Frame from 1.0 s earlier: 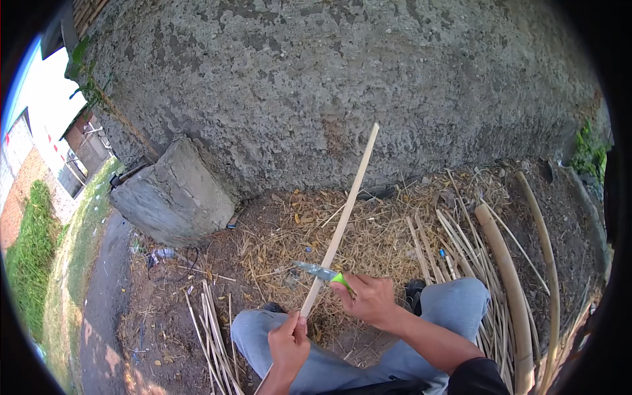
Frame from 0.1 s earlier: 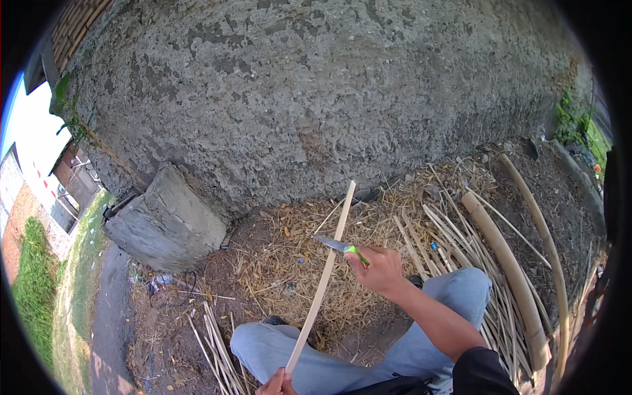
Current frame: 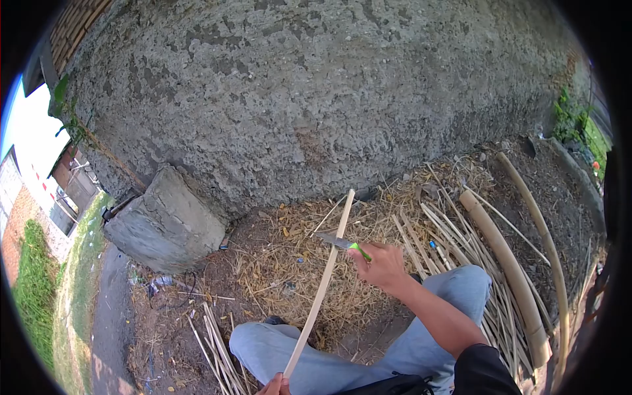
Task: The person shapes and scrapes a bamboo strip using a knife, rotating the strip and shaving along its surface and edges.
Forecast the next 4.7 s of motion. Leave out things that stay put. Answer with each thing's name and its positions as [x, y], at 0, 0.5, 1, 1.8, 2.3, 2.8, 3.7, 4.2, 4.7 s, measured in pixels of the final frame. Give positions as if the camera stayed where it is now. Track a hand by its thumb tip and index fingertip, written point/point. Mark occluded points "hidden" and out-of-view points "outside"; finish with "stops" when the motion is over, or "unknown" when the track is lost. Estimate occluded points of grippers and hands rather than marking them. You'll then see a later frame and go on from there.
long flat bamboo strip: [315, 308] [309, 335] [282, 342] [305, 271] [302, 265] [306, 265] [319, 305] [312, 319] [307, 331]
green-handled knife: [351, 245] [364, 232] [386, 213] [315, 319] [316, 324] [319, 328] [343, 251] [378, 230] [403, 214]
left hand: [284, 383]/[282, 374] outside outside [298, 349]/[308, 348] [299, 330]/[310, 336] [303, 333]/[312, 340] [299, 378]/[309, 387] unknown
right hand: [352, 252]/[357, 250] [365, 238]/[373, 245] [386, 215]/[379, 230] [321, 324]/[327, 317] [324, 330]/[327, 319] [324, 334]/[327, 322] [347, 256]/[350, 252] unknown

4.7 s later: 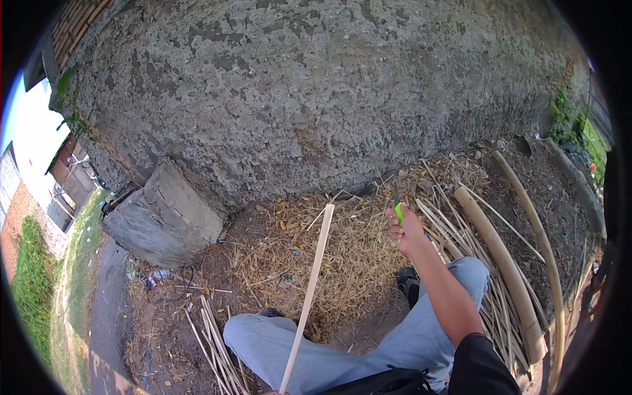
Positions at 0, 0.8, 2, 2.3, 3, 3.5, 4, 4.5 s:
long flat bamboo strip: [303, 318] [342, 278] [332, 268] [329, 265] [331, 226] [320, 241] [318, 235] [323, 236]
green-handled knife: [397, 205] [402, 189] [414, 193] [411, 194] [466, 193] [451, 199] [442, 197] [442, 198]
left hand: [280, 394]/outside [288, 347]/[282, 342] [266, 336]/[259, 328] [263, 330]/[254, 323] [305, 239]/[298, 228] [301, 250]/[291, 232] [293, 249]/[282, 235] [298, 251]/[288, 239]
right hand: [403, 202]/[392, 212] [388, 195]/[379, 197] [407, 188]/[391, 195] [404, 189]/[389, 194] [458, 180]/[452, 177] [444, 188]/[439, 184] [435, 187]/[432, 183] [434, 185]/[429, 182]

